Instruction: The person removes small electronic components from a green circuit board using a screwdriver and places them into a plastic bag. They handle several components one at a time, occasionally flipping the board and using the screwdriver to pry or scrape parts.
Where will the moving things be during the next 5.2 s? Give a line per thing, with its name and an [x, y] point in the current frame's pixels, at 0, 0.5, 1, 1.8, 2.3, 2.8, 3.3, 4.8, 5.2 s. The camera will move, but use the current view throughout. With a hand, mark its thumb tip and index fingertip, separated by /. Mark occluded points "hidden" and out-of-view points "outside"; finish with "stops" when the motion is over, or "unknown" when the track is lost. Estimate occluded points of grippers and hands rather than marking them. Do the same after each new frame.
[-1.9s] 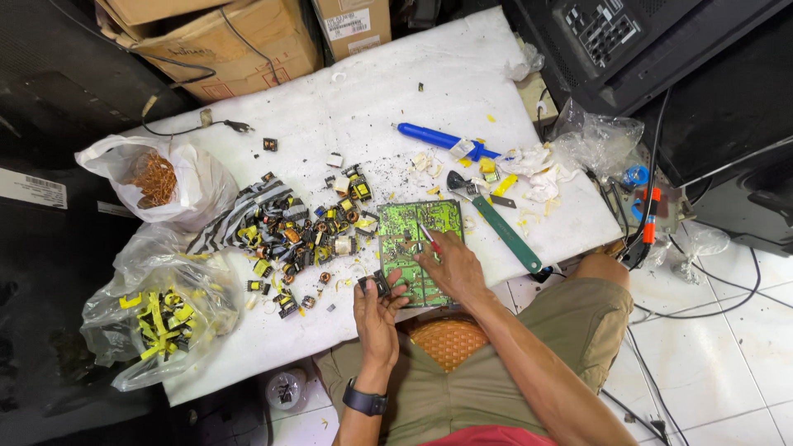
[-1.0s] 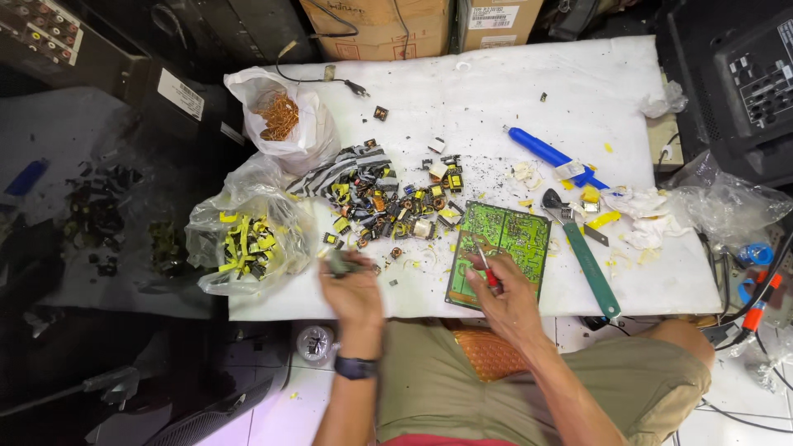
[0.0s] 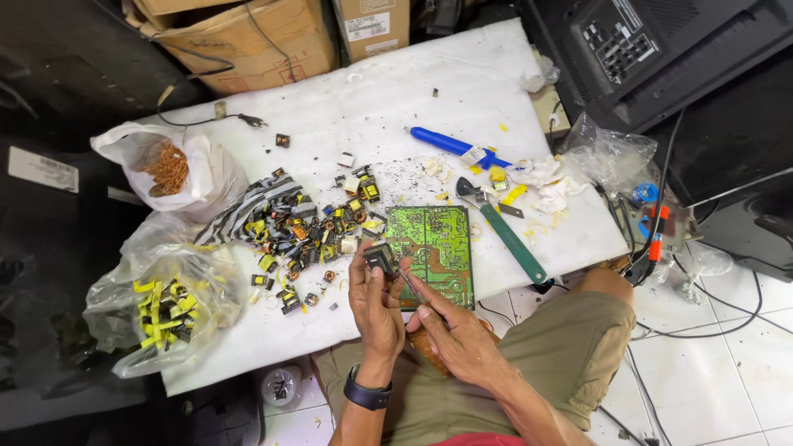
red-handled screwdriver: [419, 297] [431, 301] [421, 305] [429, 299] [429, 295] [450, 292] [482, 260] [431, 286] [391, 290]
small black transformer: [380, 259] [393, 265] [398, 272] [412, 292] [418, 287] [405, 273] [406, 278] [184, 284] [343, 261]
left hand: [377, 270]/[367, 245] [395, 277]/[383, 263] [377, 267]/[390, 269] [407, 259]/[436, 284] [398, 262]/[424, 270] [389, 256]/[418, 257] [386, 257]/[424, 271] [167, 289]/[175, 265] [335, 262]/[327, 222]
right hand: [422, 309]/[409, 275] [434, 308]/[417, 272] [424, 314]/[411, 283] [440, 310]/[433, 322] [436, 312]/[435, 306] [452, 298]/[444, 315] [476, 265]/[472, 249] [434, 296]/[418, 275] [407, 310]/[386, 277]

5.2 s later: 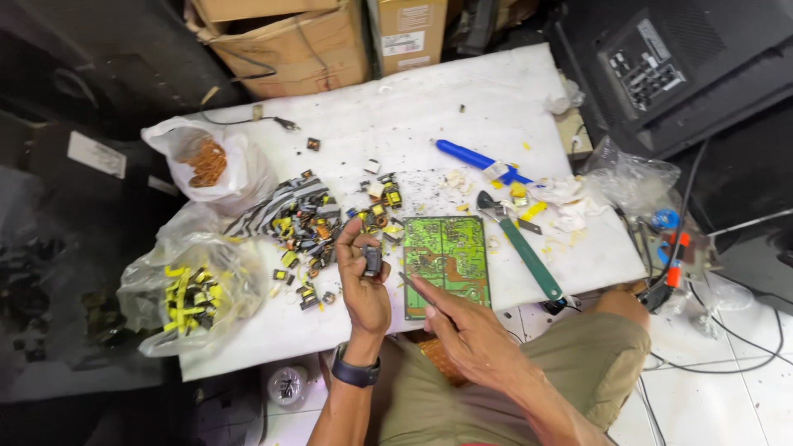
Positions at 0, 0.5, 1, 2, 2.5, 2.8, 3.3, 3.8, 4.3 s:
red-handled screwdriver: [416, 290] [433, 288] [440, 301] [469, 305] [482, 304] [467, 295] [447, 300] [453, 309] [459, 309]
small black transformer: [370, 260] [406, 269] [410, 278] [436, 281] [433, 300] [428, 289] [425, 290] [436, 296] [437, 297]
left hand: [363, 260]/[358, 223] [409, 282]/[407, 242] [412, 289]/[416, 253] [433, 300]/[429, 290] [417, 270]/[438, 260] [411, 264]/[442, 277] [399, 266]/[441, 281] [422, 271]/[447, 291] [424, 269]/[448, 290]
right hand: [431, 310]/[411, 278] [445, 307]/[426, 272] [445, 312]/[428, 280] [438, 302]/[444, 273] [453, 297]/[445, 281] [469, 302]/[456, 262] [462, 322]/[445, 297] [462, 322]/[448, 305] [461, 316]/[439, 322]

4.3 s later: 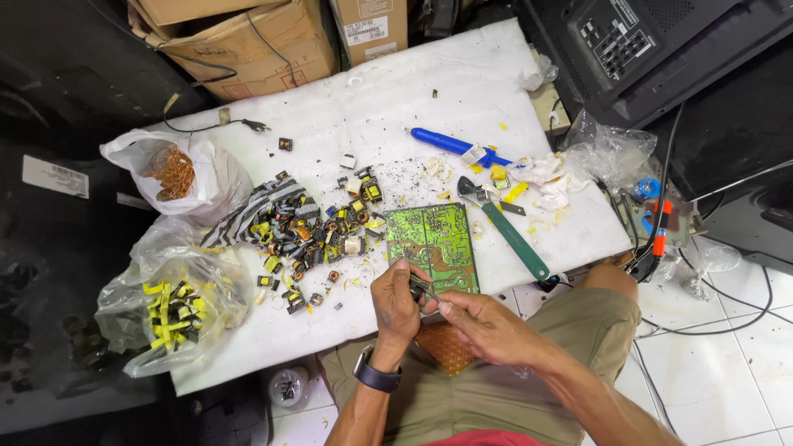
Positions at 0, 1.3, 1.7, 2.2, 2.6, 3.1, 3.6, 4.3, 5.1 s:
red-handled screwdriver: [440, 300] [452, 285] [449, 303] [445, 298] [438, 291] [446, 283] [446, 294] [441, 290] [485, 303]
small black transformer: [418, 290] [321, 294] [179, 303] [344, 279] [400, 275] [415, 273] [417, 274] [415, 277] [410, 281]
left hand: [401, 263]/[428, 282] [299, 284]/[326, 283] [153, 317]/[180, 280] [344, 293]/[318, 255] [403, 291]/[371, 258] [395, 272]/[406, 258] [402, 272]/[412, 255] [414, 279]/[417, 257] [421, 283]/[403, 260]
right hand: [443, 307]/[422, 314] [446, 293]/[432, 277] [433, 304]/[419, 288] [434, 302]/[418, 286] [425, 296]/[413, 273] [441, 291]/[427, 261] [453, 308]/[433, 281] [453, 306]/[435, 282] [461, 295]/[447, 269]

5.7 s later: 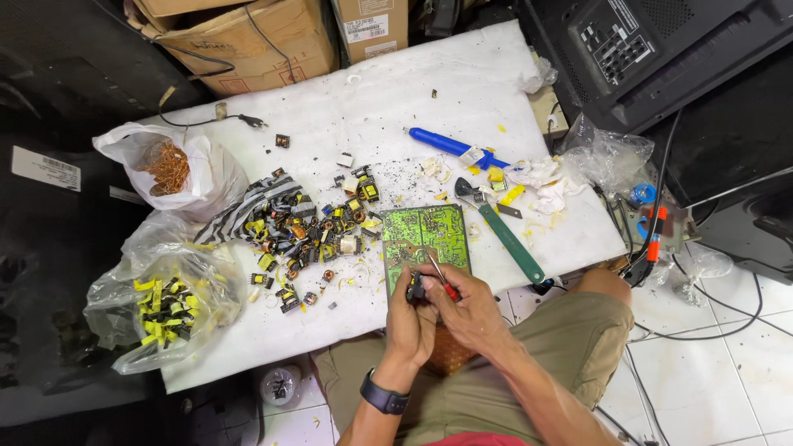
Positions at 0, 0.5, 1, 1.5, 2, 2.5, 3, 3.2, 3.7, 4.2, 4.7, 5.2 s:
red-handled screwdriver: [449, 289] [429, 289] [432, 298] [434, 296] [448, 314] [462, 314] [460, 299] [468, 297] [460, 312] [453, 327] [436, 328] [435, 333]
small black transformer: [416, 290] [406, 282] [410, 293] [409, 286] [402, 280] [402, 271] [418, 276] [427, 275] [421, 284] [414, 290] [404, 302] [387, 312]
left hand: [405, 268]/[426, 269] [396, 262]/[415, 269] [400, 271]/[427, 272] [402, 269]/[431, 274] [356, 277]/[419, 262] [356, 283]/[403, 241] [390, 286]/[413, 252] [418, 288]/[418, 254] [415, 299]/[406, 283] [417, 308]/[398, 299] [399, 319]/[386, 297] [388, 320]/[371, 315]
right hand: [429, 281]/[416, 271] [447, 299]/[422, 269] [440, 311]/[418, 284] [435, 308]/[418, 284] [426, 312]/[421, 279] [431, 315]/[439, 313] [431, 295]/[431, 271] [441, 286]/[435, 273] [435, 289]/[430, 293] [433, 297]/[419, 282] [408, 307]/[397, 289] [411, 311]/[400, 299]

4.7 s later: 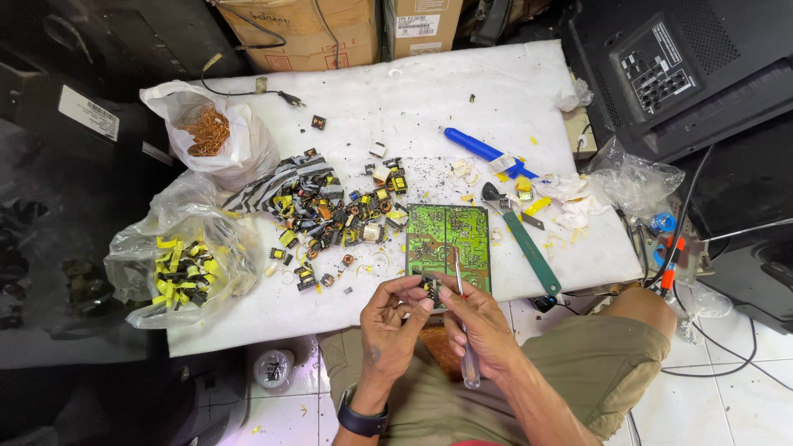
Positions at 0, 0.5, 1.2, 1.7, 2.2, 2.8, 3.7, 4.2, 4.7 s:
red-handled screwdriver: [463, 317] [459, 325] [526, 304] [500, 279] [512, 273] stops
small black transformer: [430, 290] [406, 300] [294, 249] [291, 257] stops
white-taped transformer: [396, 217] [396, 217] [396, 217] [396, 217] [396, 217] [396, 217] [397, 217] [380, 212] [384, 215]
left hand: [429, 303]/[418, 281] [410, 306]/[393, 300] [314, 267]/[285, 249] [424, 291]/[405, 266] [383, 266]/[376, 242] [372, 236]/[365, 245] [400, 225]/[395, 213] [373, 213]/[369, 208] [384, 225]/[372, 209]
right hand: [439, 292]/[427, 275] [435, 300]/[423, 288] [514, 275]/[508, 268] [477, 276]/[486, 265] [491, 265]/[494, 259] stops

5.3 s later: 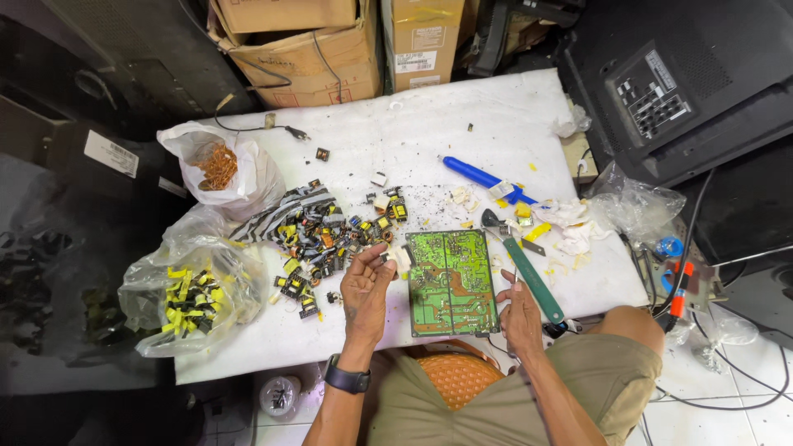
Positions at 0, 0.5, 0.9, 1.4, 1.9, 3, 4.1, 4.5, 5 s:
red-handled screwdriver: [511, 301] [455, 305] [453, 308] [453, 315] [449, 312] [489, 271] stops
white-taped transformer: [398, 258] [426, 284] [429, 285] stops
loose cutter blade: [533, 247] [533, 247] [533, 247] [533, 247] [533, 247] hidden [448, 292] stops
left hand: [391, 262]/[383, 249] [418, 266]/[417, 258] [418, 261]/[420, 274] [433, 264]/[431, 275] [432, 265]/[428, 278] [398, 254]/[444, 269] [419, 259]/[435, 272] [397, 253]/[441, 277] [402, 256]/[440, 275]
right hand: [520, 282]/[501, 277] [453, 311]/[442, 278] [456, 319]/[439, 286] [454, 321]/[445, 285] [445, 315]/[438, 285] [539, 244]/[538, 244] [454, 307]/[448, 290] [450, 311]/[445, 296] [446, 323]/[436, 307]

